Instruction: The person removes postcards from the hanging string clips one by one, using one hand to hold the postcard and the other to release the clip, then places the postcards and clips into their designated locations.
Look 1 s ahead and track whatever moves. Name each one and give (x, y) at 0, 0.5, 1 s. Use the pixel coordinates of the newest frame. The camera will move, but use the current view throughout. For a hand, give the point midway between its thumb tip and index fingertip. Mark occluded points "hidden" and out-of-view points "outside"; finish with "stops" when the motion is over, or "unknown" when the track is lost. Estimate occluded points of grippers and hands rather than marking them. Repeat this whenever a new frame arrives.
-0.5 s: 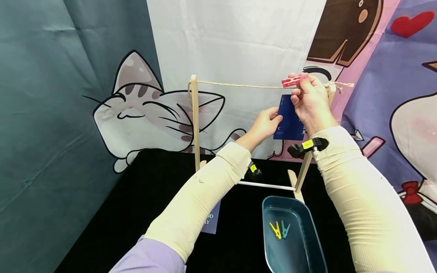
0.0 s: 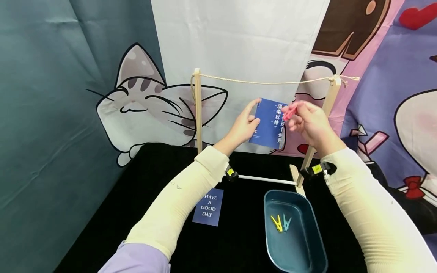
blue postcard with vertical Chinese text: (268, 124) (232, 163) hidden
red clothespin: (291, 111) (281, 175) hidden
left hand: (261, 112) (228, 158) unknown
right hand: (294, 107) (282, 180) unknown

